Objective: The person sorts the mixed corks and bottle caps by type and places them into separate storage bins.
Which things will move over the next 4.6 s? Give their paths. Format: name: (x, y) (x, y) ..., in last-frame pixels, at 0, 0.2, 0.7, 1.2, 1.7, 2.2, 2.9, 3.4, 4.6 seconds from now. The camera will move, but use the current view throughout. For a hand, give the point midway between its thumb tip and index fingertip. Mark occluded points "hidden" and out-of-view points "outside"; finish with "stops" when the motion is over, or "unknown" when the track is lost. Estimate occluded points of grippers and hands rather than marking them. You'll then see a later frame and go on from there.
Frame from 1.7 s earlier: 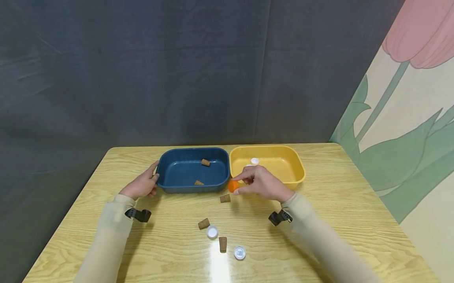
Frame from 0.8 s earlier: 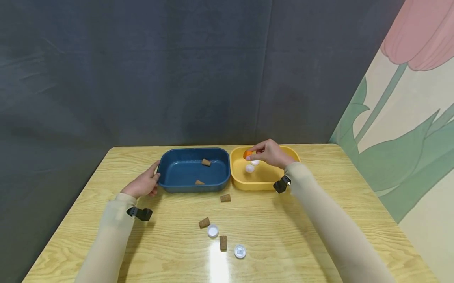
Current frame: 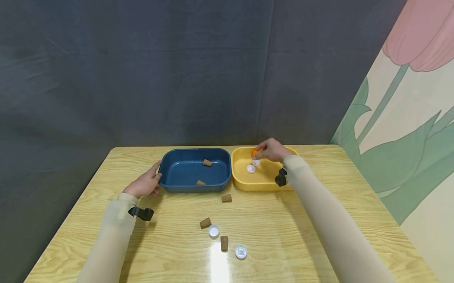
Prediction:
orange bottle cap: (255, 153) (256, 154) (253, 154) (248, 162) stops
right hand: (258, 156) (258, 156) (257, 156) (257, 156) (253, 156) (236, 186) (229, 205) (230, 201) (231, 206)

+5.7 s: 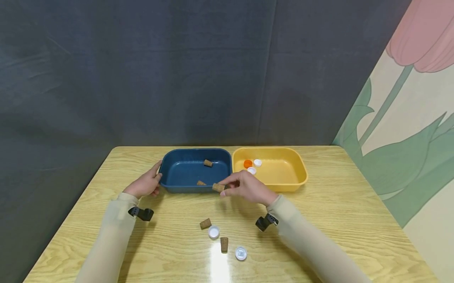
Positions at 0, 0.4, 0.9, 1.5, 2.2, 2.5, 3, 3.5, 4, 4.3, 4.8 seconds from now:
brown cork: (219, 188) (214, 171) (206, 163) (205, 164) (203, 164) (202, 165) (208, 177) stops
right hand: (224, 191) (219, 174) (212, 167) (211, 167) (209, 167) (208, 168) (211, 169) (216, 192) (226, 229) (229, 242) (227, 249)

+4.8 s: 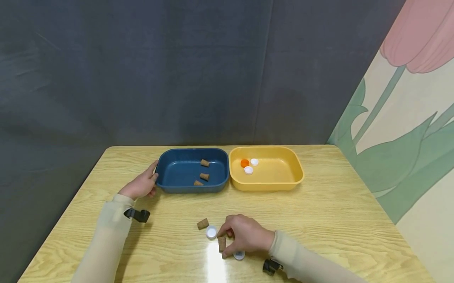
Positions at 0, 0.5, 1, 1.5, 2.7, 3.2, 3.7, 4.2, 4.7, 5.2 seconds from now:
long brown cork: (222, 244) (221, 243) (220, 233) (217, 214) (205, 160) (201, 158) (199, 161) (176, 184) stops
right hand: (224, 249) (223, 247) (222, 237) (220, 216) (206, 167) (202, 162) (202, 166) (202, 164) (203, 174) (210, 210)

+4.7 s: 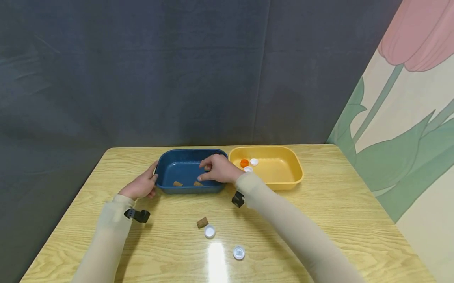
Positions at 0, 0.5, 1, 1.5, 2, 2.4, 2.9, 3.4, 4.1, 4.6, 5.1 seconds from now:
white bottle cap: (210, 231) (210, 231) (210, 231) (210, 231) (210, 232) (210, 232) (210, 232) (216, 223) (243, 179) (255, 159) (259, 155)
right hand: (203, 174) (210, 210) (212, 229) (210, 232) (210, 233) (213, 235) (214, 235) (220, 226) (246, 182) (258, 162) (263, 157)

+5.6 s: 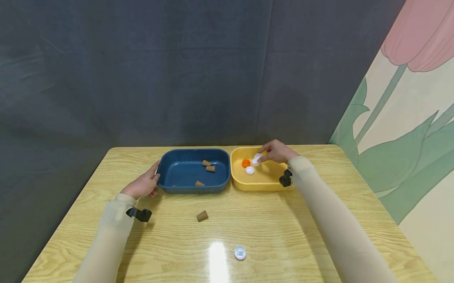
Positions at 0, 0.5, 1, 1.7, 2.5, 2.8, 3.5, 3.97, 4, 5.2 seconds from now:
white bottle cap: (258, 158) (263, 168) stops
white bottle cap with printed code: (240, 253) (240, 253) (240, 253) (240, 253) (237, 251) (235, 250) (238, 230) (243, 205) (244, 203) (254, 157)
right hand: (263, 157) (260, 159) (251, 192) (243, 248) (241, 255) (239, 254) (241, 233) (248, 209) (248, 208) (258, 160)

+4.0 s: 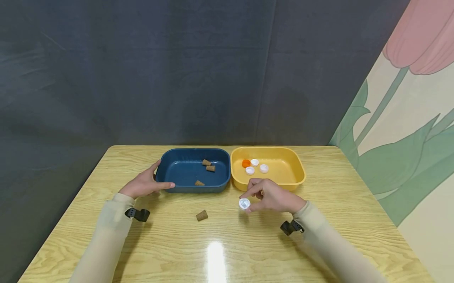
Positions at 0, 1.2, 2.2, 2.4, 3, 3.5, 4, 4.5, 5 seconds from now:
white bottle cap with printed code: (244, 204) (254, 158) stops
right hand: (248, 208) (258, 160) (257, 162) (258, 162) (255, 160) (232, 185) (209, 218) stops

